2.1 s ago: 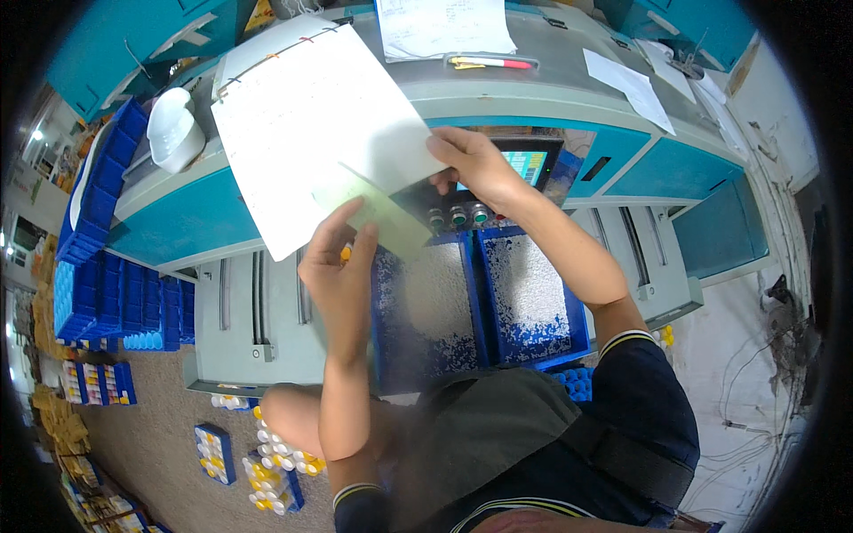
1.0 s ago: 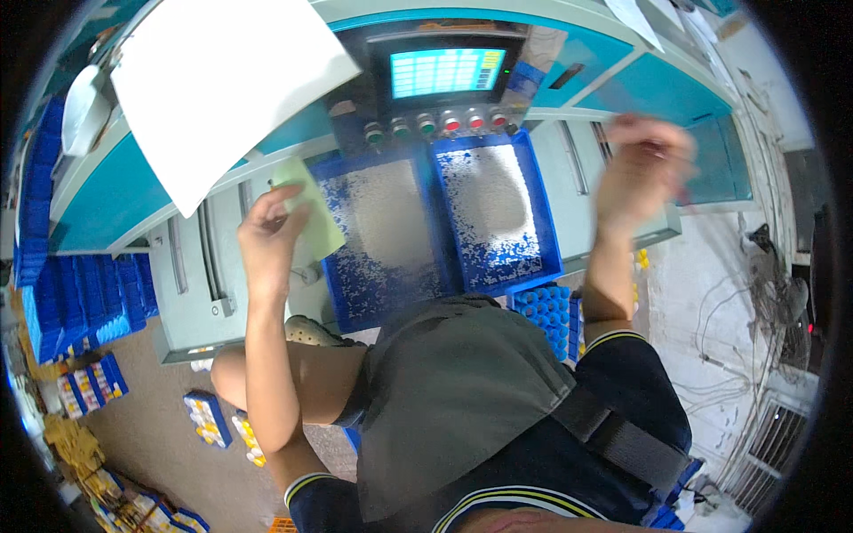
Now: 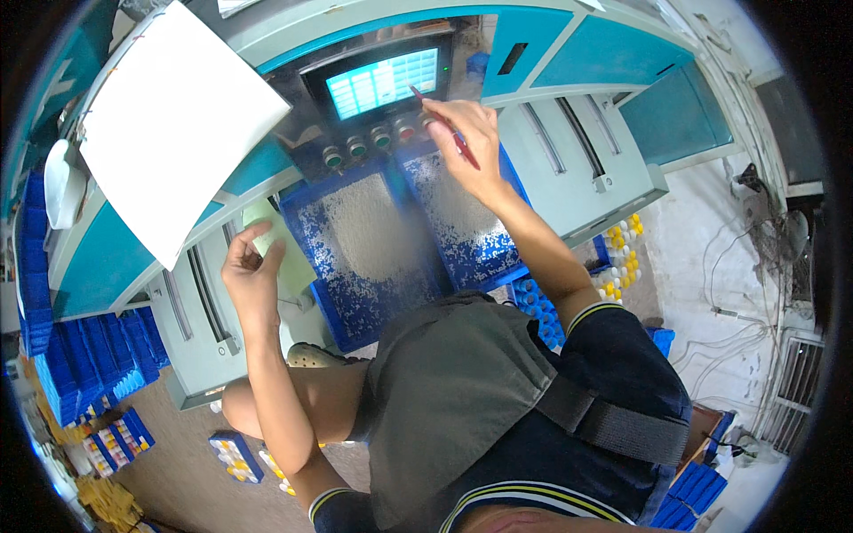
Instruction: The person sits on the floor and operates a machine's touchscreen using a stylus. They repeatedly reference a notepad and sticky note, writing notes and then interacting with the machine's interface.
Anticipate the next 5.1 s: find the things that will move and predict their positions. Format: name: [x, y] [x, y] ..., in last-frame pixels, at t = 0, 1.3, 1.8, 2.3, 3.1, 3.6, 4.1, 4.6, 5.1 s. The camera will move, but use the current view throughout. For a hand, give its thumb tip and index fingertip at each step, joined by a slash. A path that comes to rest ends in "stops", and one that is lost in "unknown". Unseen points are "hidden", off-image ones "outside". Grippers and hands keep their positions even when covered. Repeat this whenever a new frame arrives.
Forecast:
dark red stylus pen: [446, 128] [465, 126] [404, 144] [413, 133] [420, 131] [432, 135] [403, 144] [388, 148] [390, 149]
right hand: [433, 122]/[427, 105] [456, 114]/[447, 103] [397, 147]/[391, 134] [405, 131]/[393, 117] [416, 127]/[407, 116] [426, 130]/[417, 120] [399, 160]/[395, 143] [381, 167]/[380, 144] [382, 167]/[381, 145]

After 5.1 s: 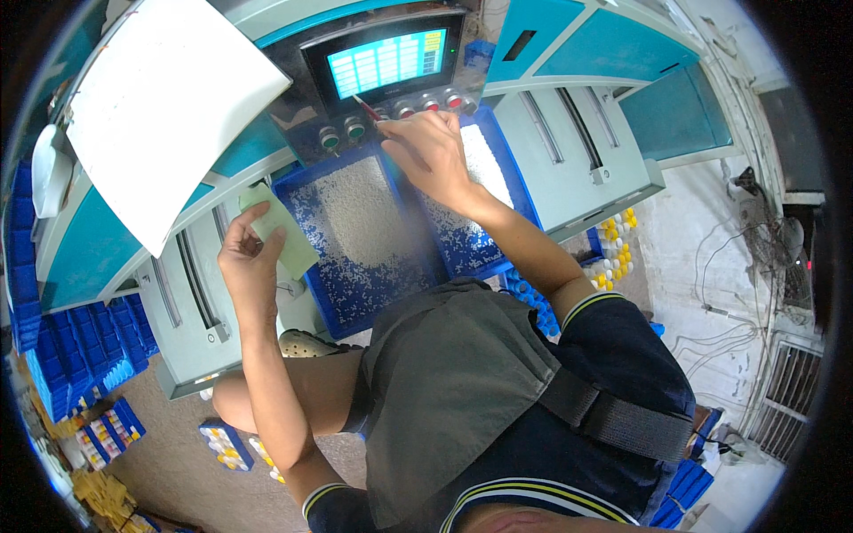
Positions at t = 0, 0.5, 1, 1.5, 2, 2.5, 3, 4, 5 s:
dark red stylus pen: [391, 131] [391, 130] [408, 129] [426, 126] [429, 123] [433, 122] [459, 88] [465, 111] [446, 117]
right hand: [381, 149]/[382, 126] [390, 145]/[387, 127] [406, 137]/[401, 120] [420, 130]/[416, 118] [426, 128]/[419, 114] [426, 124]/[424, 111] [456, 91]/[451, 74] [458, 111]/[456, 98] [439, 120]/[438, 107]

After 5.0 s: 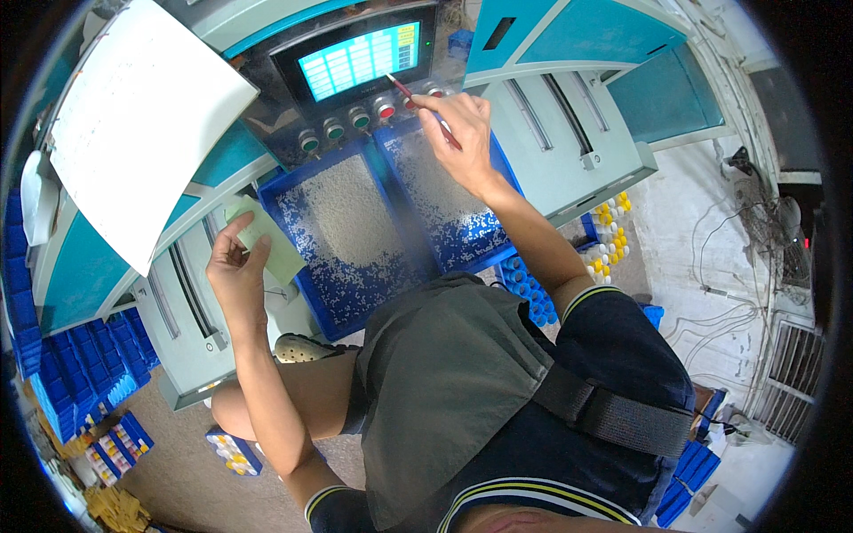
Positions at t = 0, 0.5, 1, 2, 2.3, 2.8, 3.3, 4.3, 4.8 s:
light green paper note: [267, 240] [267, 241] [256, 247] hidden hidden hidden hidden [290, 284] [264, 251]
dark red stylus pen: [425, 112] [424, 112] [421, 114] [464, 167] [593, 384] [567, 379] [436, 115] [405, 187] [443, 111]
left hand: [264, 239]/[252, 214] [264, 238]/[251, 213] [251, 252]/[249, 232] unknown
right hand: [418, 116]/[416, 102] [418, 116]/[415, 103] [415, 117]/[412, 105] [445, 170]/[440, 153] [646, 395]/[649, 407] [603, 387]/[608, 413] [421, 125]/[416, 103] [398, 193]/[395, 180] [430, 117]/[425, 90]

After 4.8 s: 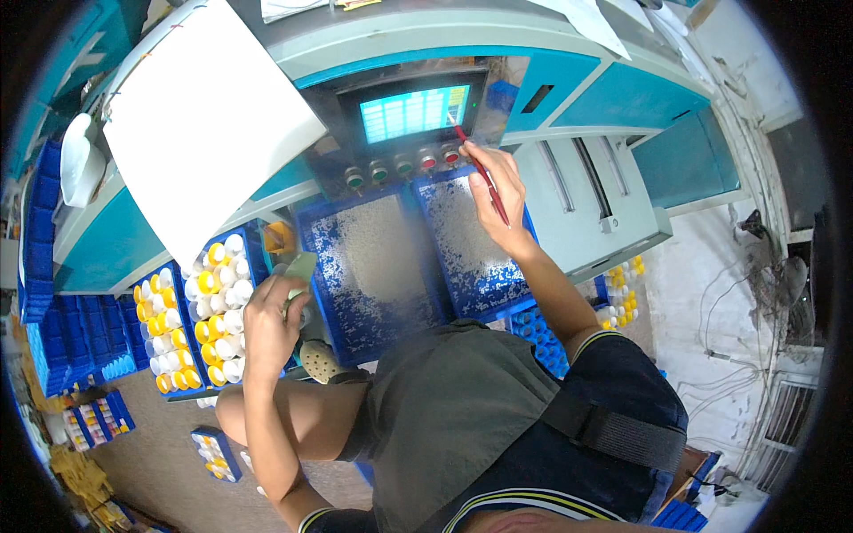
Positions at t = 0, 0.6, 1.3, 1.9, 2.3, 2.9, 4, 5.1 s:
light green paper note: [300, 272] [239, 167] [239, 137] [232, 138] [231, 137] [230, 137] [232, 137] [243, 137]
dark red stylus pen: [481, 171] [473, 152] [478, 157] [458, 155] [455, 153] [439, 161] [444, 160] [430, 162]
left hand: [305, 298]/[296, 284] [238, 186]/[229, 180] [234, 151]/[222, 138] [224, 152]/[217, 144] [223, 153]/[217, 143] [222, 153]/[217, 145] [224, 153]/[219, 144] [233, 154]/[230, 141]
right hand: [468, 175]/[468, 149] [457, 154]/[456, 131] [466, 152]/[460, 130] [443, 150]/[442, 130] [440, 148]/[439, 129] [430, 156]/[424, 136] [431, 157]/[428, 137] [421, 160]/[412, 140]

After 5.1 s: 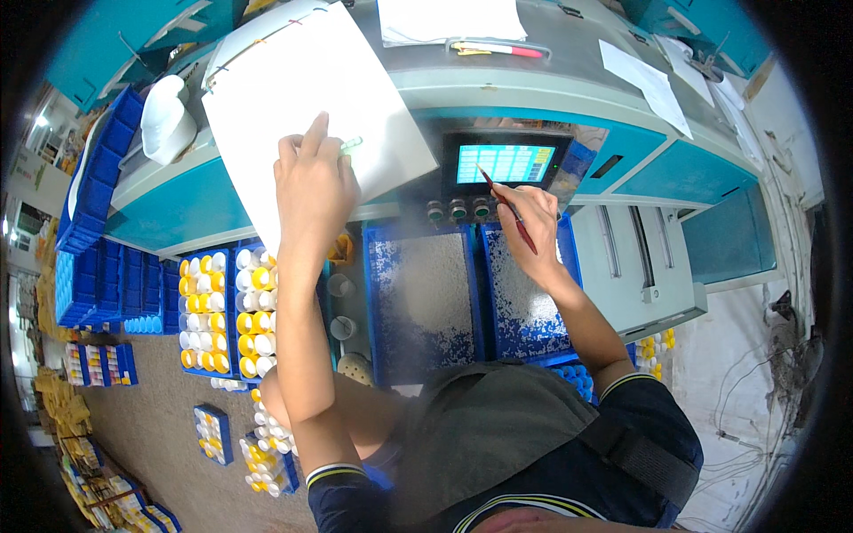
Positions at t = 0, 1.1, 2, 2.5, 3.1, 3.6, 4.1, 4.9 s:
light green paper note: [349, 147] [338, 138] [344, 138] [344, 136] [344, 137] [347, 139] [358, 141] [369, 127]
dark red stylus pen: [510, 211] [546, 218] [510, 214] [533, 218] [529, 219] [515, 216] [506, 216] [523, 220]
left hand: [338, 160]/[335, 147] [329, 146]/[326, 133] [331, 146]/[329, 137] [331, 145]/[329, 135] [332, 145]/[332, 133] [334, 146]/[332, 140] [343, 153]/[342, 139] [354, 137]/[356, 125]
right hand: [502, 207]/[499, 187] [535, 211]/[537, 192] [498, 211]/[500, 191] [521, 211]/[523, 193] [520, 212]/[519, 194] [503, 211]/[504, 193] [495, 215]/[495, 195] [513, 217]/[514, 198]

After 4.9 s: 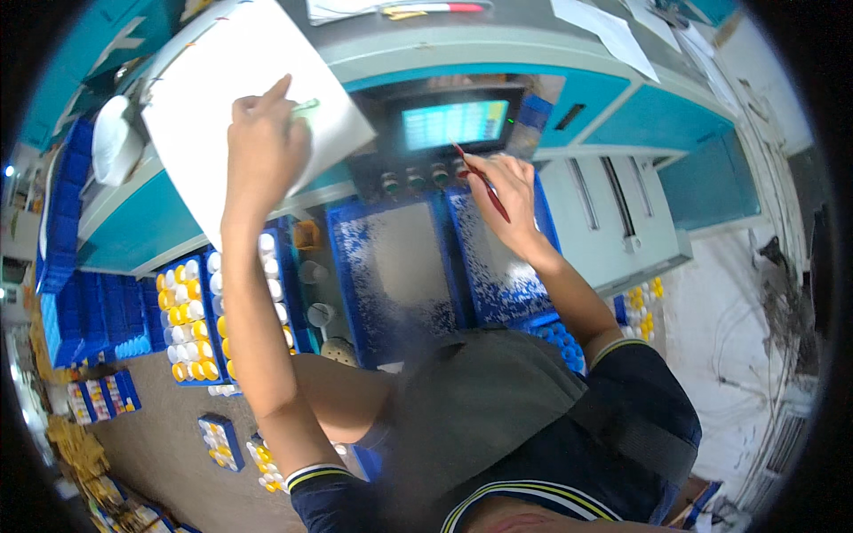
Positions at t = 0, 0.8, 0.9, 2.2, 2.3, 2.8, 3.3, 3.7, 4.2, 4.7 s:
light green paper note: [305, 109] [300, 112] [302, 110] [303, 112] [304, 112] [361, 206] [315, 273] [316, 272] [308, 322] [314, 309]
dark red stylus pen: [482, 181] [490, 184] [487, 182] [469, 185] [464, 187] [499, 182] [524, 169] [521, 167] [511, 165] [494, 157]
left hand: [291, 122]/[293, 110] [287, 121]/[284, 113] [288, 122]/[288, 111] [291, 123]/[290, 110] [291, 123]/[289, 110] [329, 222]/[333, 214] [308, 277]/[305, 270] [312, 275]/[312, 251] [311, 287]/[334, 272] [308, 299]/[324, 271]
right hand: [472, 179]/[470, 159] [480, 179]/[478, 163] [477, 180]/[474, 162] [457, 180]/[454, 161] [452, 182]/[449, 162] [488, 180]/[488, 163] [512, 164]/[515, 146] [507, 160]/[509, 142] [495, 162]/[498, 143] [478, 154]/[478, 138]

